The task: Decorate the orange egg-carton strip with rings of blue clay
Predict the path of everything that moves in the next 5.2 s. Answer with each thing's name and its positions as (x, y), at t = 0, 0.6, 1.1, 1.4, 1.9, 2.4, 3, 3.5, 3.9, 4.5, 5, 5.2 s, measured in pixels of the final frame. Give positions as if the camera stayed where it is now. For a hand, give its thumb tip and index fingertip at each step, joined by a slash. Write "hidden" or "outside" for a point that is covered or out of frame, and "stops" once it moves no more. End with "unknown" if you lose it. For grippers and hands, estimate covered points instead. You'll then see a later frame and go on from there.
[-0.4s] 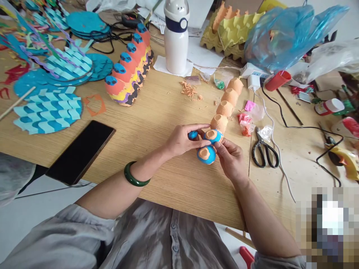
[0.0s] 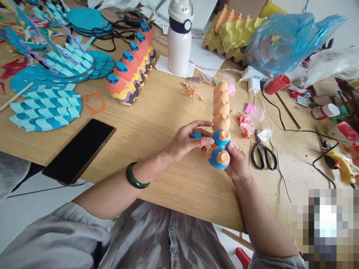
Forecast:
orange egg-carton strip with blue rings: (221, 124) (226, 116) (219, 117) (213, 119) (207, 130) stops
small lump of blue clay: (196, 135) (198, 140) (199, 142) (196, 140) (193, 138) (189, 136) (194, 139) (203, 141) (212, 143) (214, 141) (211, 142) (209, 141)
left hand: (216, 140)/(213, 126) (220, 152)/(214, 129) (216, 149)/(216, 145) (216, 144)/(212, 144) (212, 137)/(208, 140) (207, 139)/(200, 138) (202, 132)/(214, 117) (212, 149)/(226, 122) (219, 148)/(224, 129) (219, 140)/(217, 138) (218, 136)/(216, 138) (215, 133)/(214, 137)
right hand: (227, 141)/(219, 143) (230, 145)/(218, 149) (227, 146)/(215, 154) (221, 144)/(213, 151) (213, 140)/(211, 137) (208, 142)/(208, 141) (212, 146)/(210, 140) (204, 152)/(205, 152) (218, 144)/(216, 149) (216, 145)/(216, 145) (216, 146)/(216, 145) (224, 144)/(222, 144)

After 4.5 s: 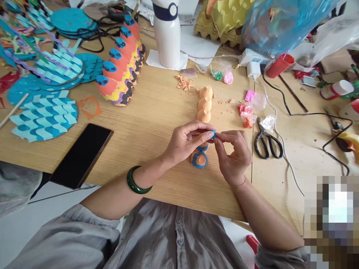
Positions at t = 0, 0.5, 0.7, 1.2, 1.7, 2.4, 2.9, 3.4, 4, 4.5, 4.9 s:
orange egg-carton strip with blue rings: (203, 124) (203, 124) (203, 124) (203, 124) (203, 124) (212, 122) (213, 110) (210, 106) (203, 102) (203, 106) (199, 109)
small lump of blue clay: (212, 134) (209, 136) (207, 135) (201, 132) (187, 132) hidden hidden hidden hidden hidden (192, 134)
left hand: (217, 133)/(215, 131) (216, 129)/(214, 131) (212, 125)/(213, 130) (208, 119)/(210, 124) (194, 120)/(198, 125) (213, 136)/(201, 143) (205, 140)/(202, 142) (203, 140)/(200, 142) (199, 136)/(197, 139) (203, 138)/(201, 141) (210, 142)/(209, 139)
right hand: (215, 138)/(215, 138) (215, 139)/(215, 138) (223, 136)/(221, 137) (223, 130)/(221, 134) (217, 129)/(215, 135) (217, 132)/(214, 136) (222, 134)/(219, 137) (216, 139)/(213, 140) (215, 143)/(210, 134) (215, 134)/(211, 144) (214, 136)/(210, 144)

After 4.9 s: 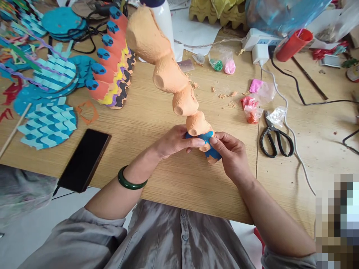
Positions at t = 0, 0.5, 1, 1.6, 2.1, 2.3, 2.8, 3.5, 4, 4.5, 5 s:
orange egg-carton strip with blue rings: (190, 111) (190, 110) (190, 114) (194, 111) (195, 113) (200, 107) (197, 108) (199, 124) stops
small lump of blue clay: (188, 136) (187, 135) (187, 137) (190, 135) (189, 136) (190, 135) (189, 134) (183, 132) (188, 138) (208, 136) (207, 135)
left hand: (207, 144)/(206, 140) (206, 138)/(204, 140) (210, 143)/(206, 143) (210, 145)/(209, 142) (208, 145)/(208, 138) (208, 143)/(209, 138) (209, 135)/(208, 137) (205, 132)/(192, 138) (195, 124)/(205, 107) (212, 140)/(215, 128) (213, 138)/(212, 131)
right hand: (209, 138)/(208, 145) (210, 136)/(203, 144) (210, 137)/(206, 148) (215, 135)/(210, 145) (214, 135)/(212, 146) (217, 132)/(216, 144) (213, 131)/(211, 141) (207, 136)/(214, 153) (205, 146)/(202, 142) (211, 143)/(211, 136) (213, 142)/(211, 141)

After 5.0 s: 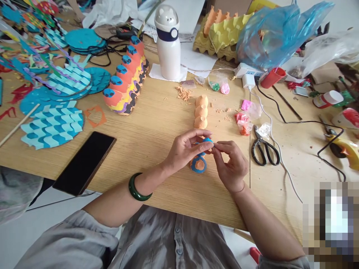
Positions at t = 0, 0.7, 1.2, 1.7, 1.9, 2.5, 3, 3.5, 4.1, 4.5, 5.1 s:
orange egg-carton strip with blue rings: (200, 131) (200, 131) (200, 131) (200, 131) (200, 131) (200, 131) (200, 131) (205, 139) (207, 134) (199, 124) (207, 129)
small lump of blue clay: (208, 142) (208, 147) (210, 145) (205, 142) (201, 139) (188, 130) (182, 136) (189, 144) (191, 143) (186, 138) (191, 143)
left hand: (214, 144)/(212, 138) (214, 140)/(211, 140) (214, 141)/(212, 142) (214, 143)/(213, 142) (206, 132)/(205, 134) (194, 121)/(196, 127) (198, 133)/(190, 141) (202, 139)/(198, 143) (204, 130)/(196, 143) (199, 122)/(188, 138) (204, 130)/(194, 144)
right hand: (213, 149)/(212, 147) (211, 150)/(209, 145) (212, 148)/(211, 146) (212, 149)/(210, 148) (215, 145)/(214, 145) (217, 137)/(214, 138) (213, 140)/(213, 135) (218, 141)/(218, 135) (222, 149)/(224, 138) (220, 149)/(221, 137) (216, 153)/(214, 137)

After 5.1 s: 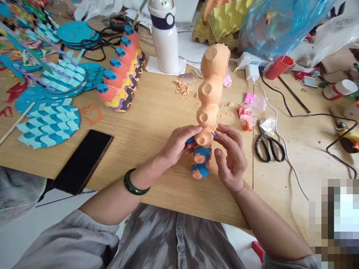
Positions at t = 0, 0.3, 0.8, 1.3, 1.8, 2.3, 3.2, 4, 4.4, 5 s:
orange egg-carton strip with blue rings: (207, 124) (208, 123) (207, 124) (206, 124) (202, 120) (210, 126) (208, 128) (210, 132) (204, 130) (200, 135)
small lump of blue clay: (190, 140) (191, 141) (192, 142) (192, 141) (190, 139) (192, 143) (191, 142) (193, 143) (191, 141) (182, 132)
left hand: (204, 125)/(193, 141) (206, 127)/(195, 142) (206, 127)/(197, 142) (204, 125)/(196, 142) (201, 121)/(194, 138) (209, 129)/(197, 145) (207, 127)/(195, 143) (207, 125)/(198, 143) (205, 127)/(199, 141) (194, 126)/(193, 132)
right hand: (217, 150)/(215, 133) (215, 150)/(215, 132) (215, 149)/(210, 134) (214, 151)/(208, 137) (224, 151)/(211, 136) (226, 147)/(210, 135) (217, 134)/(204, 143) (208, 145)/(204, 145) (207, 141)/(211, 132) (205, 142)/(205, 135)

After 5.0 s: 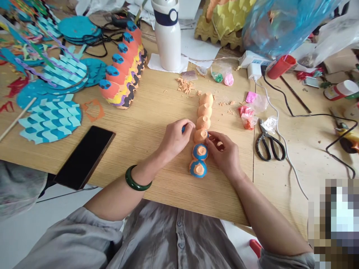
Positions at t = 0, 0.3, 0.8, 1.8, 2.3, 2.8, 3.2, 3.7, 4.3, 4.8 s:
orange egg-carton strip with blue rings: (202, 133) (202, 132) (202, 132) (202, 132) (202, 132) (202, 132) (202, 132) (202, 132) (209, 134) (211, 133)
small lump of blue clay: (183, 129) (191, 131) (212, 138) (212, 138) (205, 133) (190, 123) (188, 131) hidden hidden hidden
left hand: (196, 124)/(194, 130) (198, 119)/(206, 108) (219, 141)/(221, 130) (217, 134)/(215, 135) (214, 135)/(212, 134) (201, 121)/(202, 113) (196, 121)/(201, 117) (192, 123)/(197, 121) (204, 134)/(205, 133) (204, 131)/(208, 130)
right hand: (206, 140)/(206, 133) (211, 142)/(210, 135) (214, 143)/(214, 142) (212, 143)/(213, 139) (212, 143)/(212, 143) (220, 135)/(217, 134) (218, 134)/(218, 132) (219, 132)/(219, 133) (221, 131)/(219, 133) (221, 135)/(221, 132)

